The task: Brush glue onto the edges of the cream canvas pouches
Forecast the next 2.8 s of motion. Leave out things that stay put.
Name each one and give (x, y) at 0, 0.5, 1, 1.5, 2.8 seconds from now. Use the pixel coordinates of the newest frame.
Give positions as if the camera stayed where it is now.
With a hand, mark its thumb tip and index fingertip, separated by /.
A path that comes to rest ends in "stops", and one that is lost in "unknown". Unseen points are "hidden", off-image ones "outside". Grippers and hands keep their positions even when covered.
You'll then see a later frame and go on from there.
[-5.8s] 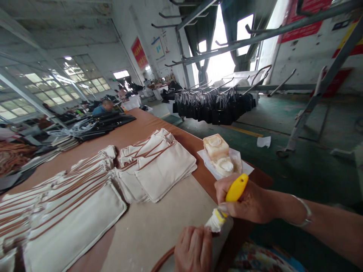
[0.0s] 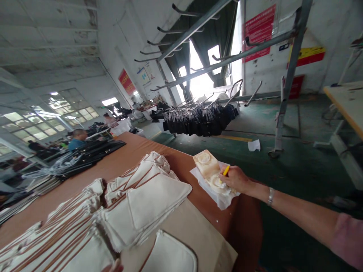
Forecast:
yellow-handled glue brush: (225, 173) (237, 180) (236, 174) (214, 221) (220, 218)
cream canvas pouch with brown trim: (169, 257) (173, 258) outside outside outside
right hand: (221, 174)/(222, 177) (231, 178)/(234, 184) (231, 173)/(236, 179) (202, 222)/(209, 229) (208, 221)/(216, 229)

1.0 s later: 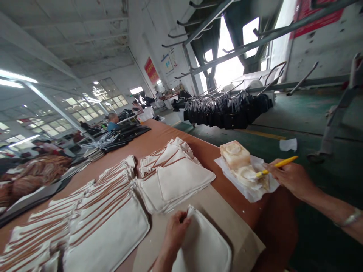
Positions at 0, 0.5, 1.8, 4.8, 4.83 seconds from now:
yellow-handled glue brush: (273, 167) (254, 204) (263, 203) (314, 195) (314, 196)
cream canvas pouch with brown trim: (201, 246) (214, 257) (215, 271) (110, 242) (110, 242)
cream canvas pouch with brown trim: (183, 178) (183, 178) (183, 178) (206, 234) (207, 239)
left hand: (190, 216)/(190, 221) (210, 229)/(208, 232) (227, 256)/(231, 259) (186, 217)/(188, 217) (185, 226)/(188, 223)
right hand: (268, 166)/(271, 173) (240, 203)/(247, 211) (248, 203)/(258, 212) (305, 184)/(307, 198) (305, 184)/(307, 198)

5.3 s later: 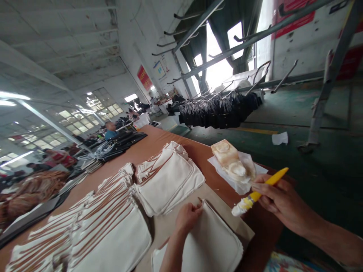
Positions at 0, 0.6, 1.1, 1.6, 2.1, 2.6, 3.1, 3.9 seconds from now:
yellow-handled glue brush: (260, 192) (259, 190) (260, 195) (269, 205) (277, 205) (261, 193) (238, 197) (235, 211)
cream canvas pouch with brown trim: (204, 243) (205, 241) (202, 253) (202, 259) (203, 266) (207, 251) (210, 262) (212, 268)
left hand: (199, 209)/(197, 215) (197, 221)/(198, 211) (199, 220)/(200, 216) unknown
right hand: (255, 185)/(258, 192) (253, 183)/(256, 190) (252, 187)/(256, 193) (260, 197)/(269, 206) (268, 195)/(274, 203) (253, 187)/(259, 194) (230, 194)/(235, 201) (228, 211)/(235, 218)

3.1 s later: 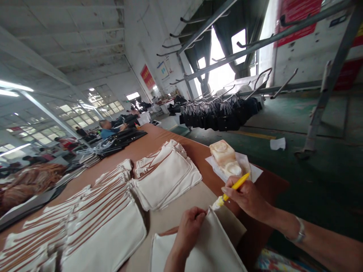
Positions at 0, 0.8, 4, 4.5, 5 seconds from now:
yellow-handled glue brush: (231, 190) (228, 203) (243, 161) (258, 160) (247, 176)
cream canvas pouch with brown trim: (201, 248) (204, 251) (195, 228) (202, 241) (210, 246)
left hand: (203, 214)/(207, 218) (206, 220)/(207, 229) (178, 224)/(178, 222) (186, 217)/(185, 222) (197, 224)/(198, 224)
right hand: (224, 188)/(229, 194) (221, 203)/(227, 210) (239, 161)/(240, 165) (251, 157)/(255, 165) (242, 173)/(244, 180)

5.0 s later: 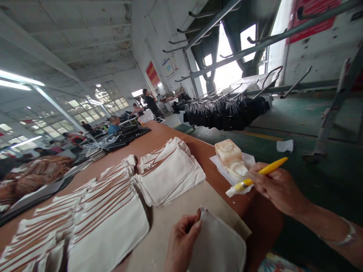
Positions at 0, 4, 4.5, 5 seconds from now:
cream canvas pouch with brown trim: (214, 246) (121, 221) stops
cream canvas pouch with brown trim: (166, 175) (169, 173) (172, 171) (193, 198)
left hand: (201, 223)/(202, 223) (167, 162)/(165, 160) (176, 157)/(171, 156) (193, 180)/(191, 181)

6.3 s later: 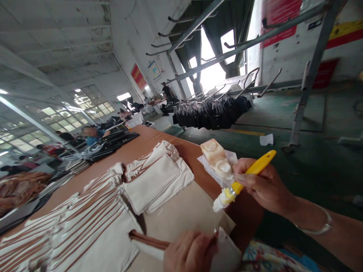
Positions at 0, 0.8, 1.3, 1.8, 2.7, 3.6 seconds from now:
yellow-handled glue brush: (245, 180) (242, 211) (281, 153) (229, 159) (246, 162) (221, 218)
cream canvas pouch with brown trim: (193, 253) (180, 246) (168, 239) (179, 229) (185, 248) (192, 259)
right hand: (237, 176)/(242, 185) (234, 210)/(239, 209) (275, 147)/(282, 155) (227, 159)/(229, 161) (236, 164)/(238, 168) (213, 215)/(217, 219)

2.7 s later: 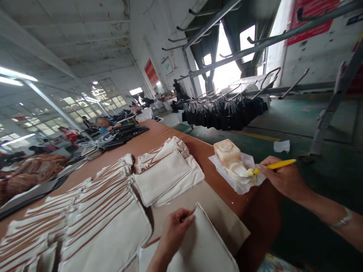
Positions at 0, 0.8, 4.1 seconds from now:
yellow-handled glue brush: (271, 167) (246, 225) hidden
cream canvas pouch with brown trim: (196, 248) (206, 262) (127, 197)
cream canvas pouch with brown trim: (162, 177) (162, 177) (169, 171)
left hand: (194, 216)/(195, 219) (210, 235)/(211, 239) (172, 156)/(170, 156)
right hand: (258, 168)/(259, 172) (235, 220)/(242, 225) unknown

